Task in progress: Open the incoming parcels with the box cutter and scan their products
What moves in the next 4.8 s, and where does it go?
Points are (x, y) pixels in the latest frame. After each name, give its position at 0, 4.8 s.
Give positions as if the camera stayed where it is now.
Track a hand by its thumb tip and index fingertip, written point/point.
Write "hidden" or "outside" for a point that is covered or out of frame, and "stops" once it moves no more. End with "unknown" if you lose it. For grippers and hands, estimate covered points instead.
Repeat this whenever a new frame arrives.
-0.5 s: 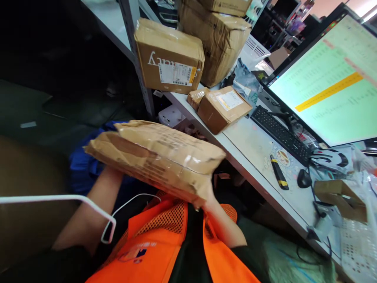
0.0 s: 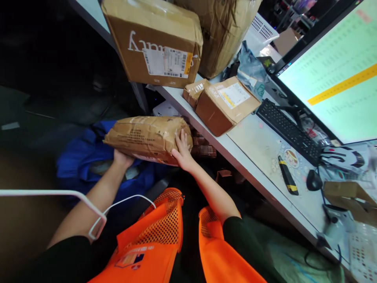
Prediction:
medium cardboard box with beauty logo: (227, 105) (243, 128)
left hand: (120, 142)/(133, 137) (247, 136)/(223, 100)
right hand: (168, 148)/(173, 132) (277, 209)/(267, 205)

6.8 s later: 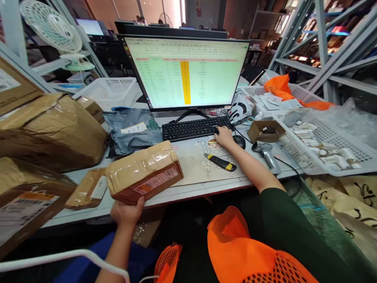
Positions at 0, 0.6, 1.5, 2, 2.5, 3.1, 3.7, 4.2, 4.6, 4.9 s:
medium cardboard box with beauty logo: (144, 173) (141, 169) (138, 174) (138, 173) (110, 191) (149, 176) (144, 177) (143, 179) (155, 177) (177, 176)
black and yellow box cutter: (221, 162) (216, 159) (182, 179) (186, 160) (221, 168) (211, 186) (188, 189) (205, 145) (219, 170) (198, 177)
left hand: (142, 195)/(132, 197) (120, 190)/(104, 186) (157, 182)/(149, 165) (156, 183)/(151, 166) (86, 225)/(81, 210) (97, 174)/(106, 164) (163, 190)/(153, 182) (162, 196)/(152, 185) (144, 189)/(129, 169) (170, 192)/(164, 179)
right hand: (216, 134)/(217, 128) (215, 161)/(216, 153) (190, 184)/(182, 176) (193, 162)/(187, 154) (224, 172)/(220, 164) (214, 188)/(208, 178) (198, 190)/(189, 182) (209, 154)/(206, 146) (222, 174)/(216, 164) (208, 181)/(201, 170)

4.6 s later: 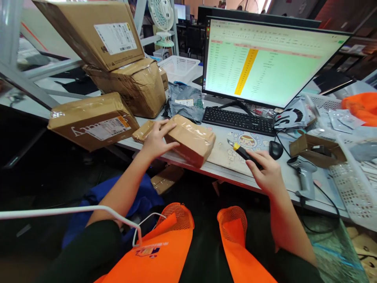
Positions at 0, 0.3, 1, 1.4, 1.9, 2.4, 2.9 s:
medium cardboard box with beauty logo: (190, 140) (207, 145) (205, 143) (201, 147) (183, 145) (188, 144) (193, 145)
black and yellow box cutter: (246, 155) (226, 151) (222, 142) (268, 155) (248, 161) stops
left hand: (181, 143)/(175, 126) (197, 155)/(196, 142) (202, 150)/(199, 143) (193, 143)/(194, 137) (194, 168)/(195, 144) (195, 167)/(201, 149) (185, 182)/(183, 165)
right hand: (246, 161)/(243, 151) (232, 159)/(229, 149) (229, 145)/(228, 148) (267, 158)/(269, 155) (200, 166)/(195, 150) (219, 137)/(209, 138) (227, 136)/(218, 135)

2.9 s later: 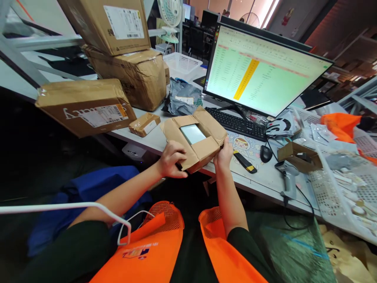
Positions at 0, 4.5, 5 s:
white product box: hidden (194, 135) (202, 135)
gray barcode scanner: (289, 177) (289, 177) (266, 173)
left hand: (187, 174)/(183, 159) (193, 135)/(177, 105) (212, 125)/(211, 107)
right hand: (227, 136)/(218, 135) (298, 194)/(301, 192) (258, 180)/(262, 177)

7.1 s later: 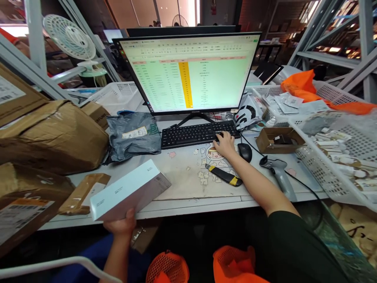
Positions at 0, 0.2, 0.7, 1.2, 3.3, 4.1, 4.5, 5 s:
small taped cardboard parcel: (84, 194) (84, 194) (84, 194) (84, 194) (84, 194) (84, 194) (89, 193) (138, 179)
right hand: (215, 141)/(216, 135) (213, 142)/(214, 136) (214, 144)/(215, 136) (214, 143)/(215, 135) (215, 142)/(217, 134) (218, 141)/(219, 134) (257, 163)/(257, 150) (268, 184)/(273, 178)

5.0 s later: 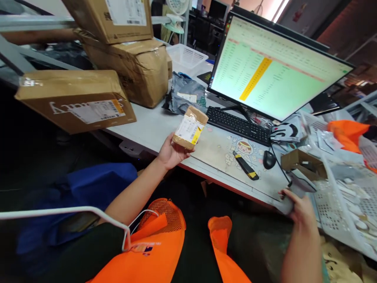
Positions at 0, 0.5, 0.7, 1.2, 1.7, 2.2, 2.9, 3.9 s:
small taped cardboard parcel: (190, 130) (210, 141) (195, 139) (190, 141) (189, 141) (189, 140) (192, 143) (192, 148)
black and yellow box cutter: (246, 166) (246, 166) (246, 166) (246, 166) (246, 166) (241, 163) (211, 162) (236, 166)
gray barcode scanner: (297, 189) (263, 183) (288, 190) (299, 191) stops
left hand: (176, 130)/(191, 134) (199, 144)/(206, 147) (192, 151)/(188, 137) (186, 149)/(182, 136) (184, 148)/(183, 141) (196, 153)/(193, 138) (195, 156)/(198, 145) (183, 150)/(188, 147)
right hand: (282, 188)/(286, 187) (250, 189)/(248, 177) (279, 185)/(283, 187) (256, 148)/(258, 144) (248, 135)/(253, 134) (241, 168)/(243, 161) (213, 166)/(210, 160) (236, 170)/(235, 164)

